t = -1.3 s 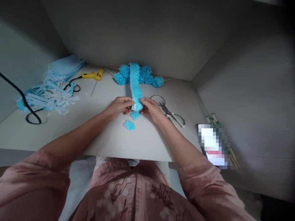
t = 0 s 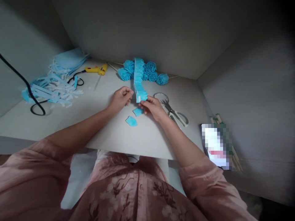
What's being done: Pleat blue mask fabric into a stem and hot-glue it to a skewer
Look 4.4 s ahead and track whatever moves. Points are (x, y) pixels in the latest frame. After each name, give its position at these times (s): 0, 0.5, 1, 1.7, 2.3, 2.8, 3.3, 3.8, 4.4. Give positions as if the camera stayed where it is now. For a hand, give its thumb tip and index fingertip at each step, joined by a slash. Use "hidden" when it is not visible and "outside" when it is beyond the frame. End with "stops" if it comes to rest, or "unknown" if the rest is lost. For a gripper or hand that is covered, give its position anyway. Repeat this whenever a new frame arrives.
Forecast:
small white backing strip: (139, 99) (139, 100) (138, 99) (138, 100) hidden hidden hidden (131, 91) hidden
left hand: (135, 93)/(133, 95) (136, 100)/(137, 101) (136, 100)/(137, 100) (136, 100)/(137, 101) (135, 101)/(136, 102) (134, 101)/(135, 103) (135, 100)/(136, 102) (126, 91)/(127, 92) (60, 70)/(55, 78)

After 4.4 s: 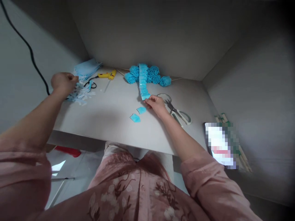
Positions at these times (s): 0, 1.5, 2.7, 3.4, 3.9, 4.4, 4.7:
small blue fabric petal: (142, 110) (142, 110) (145, 105) (145, 101) stops
left hand: (80, 76)/(76, 82) (144, 95)/(141, 99) (139, 105)/(142, 106) (144, 98)/(144, 95) stops
right hand: (143, 99)/(146, 103) (148, 92)/(149, 96) (152, 90)/(153, 94) (150, 91)/(150, 94) (149, 92)/(149, 95) stops

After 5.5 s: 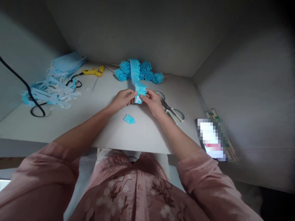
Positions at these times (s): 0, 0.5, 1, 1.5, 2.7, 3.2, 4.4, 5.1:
left hand: (137, 92)/(134, 98) (137, 95)/(134, 98) (139, 95)/(134, 98) (138, 94)/(133, 96) (135, 96)/(136, 96) (134, 98)/(136, 98) (133, 92)/(133, 94) (137, 94)/(133, 96)
right hand: (138, 95)/(140, 91) (140, 92)/(139, 92) (139, 93)/(140, 91) (139, 93)/(140, 97) (137, 96)/(139, 99) (138, 98)/(140, 101) (139, 95)/(139, 98) (137, 94)/(137, 98)

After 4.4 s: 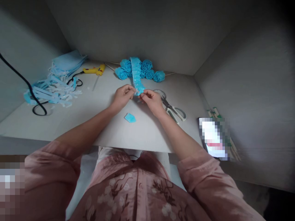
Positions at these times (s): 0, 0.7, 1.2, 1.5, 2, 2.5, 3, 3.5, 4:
small blue fabric petal: (139, 94) (138, 94) (139, 95) (138, 94) (140, 94) (142, 93) (143, 92) stops
small white backing strip: (135, 90) (137, 91) (138, 92) (137, 92) (139, 93) (126, 84) (114, 76) (102, 66) hidden
left hand: (133, 91)/(134, 92) (138, 93)/(134, 95) (138, 93)/(135, 96) (138, 93)/(135, 95) (136, 93)/(136, 94) (137, 96)/(137, 98) (134, 96)/(136, 99) (97, 67)/(100, 70) (64, 79)/(57, 75)

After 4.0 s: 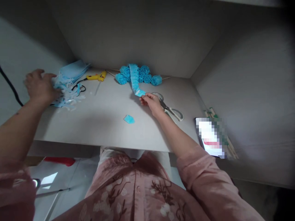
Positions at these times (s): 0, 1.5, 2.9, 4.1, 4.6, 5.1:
left hand: (70, 86)/(64, 82) (139, 93)/(136, 95) (137, 97)/(137, 98) (135, 97)/(136, 99) stops

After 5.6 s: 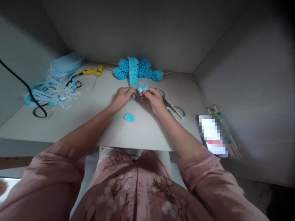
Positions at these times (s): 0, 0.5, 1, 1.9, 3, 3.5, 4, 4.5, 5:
left hand: (136, 86)/(136, 96) (139, 92)/(136, 93) (139, 91)/(134, 94) (136, 94)/(138, 94) (136, 94)/(137, 96) (135, 93)/(136, 95) (136, 90)/(136, 92) (138, 86)/(134, 93) (140, 90)/(134, 94)
right hand: (141, 89)/(144, 95) (137, 93)/(139, 95) (136, 93)/(140, 97) (140, 93)/(142, 98) (139, 95)/(143, 98) (139, 94)/(142, 98) (138, 91)/(142, 96) (136, 94)/(140, 98) (136, 95)/(138, 96)

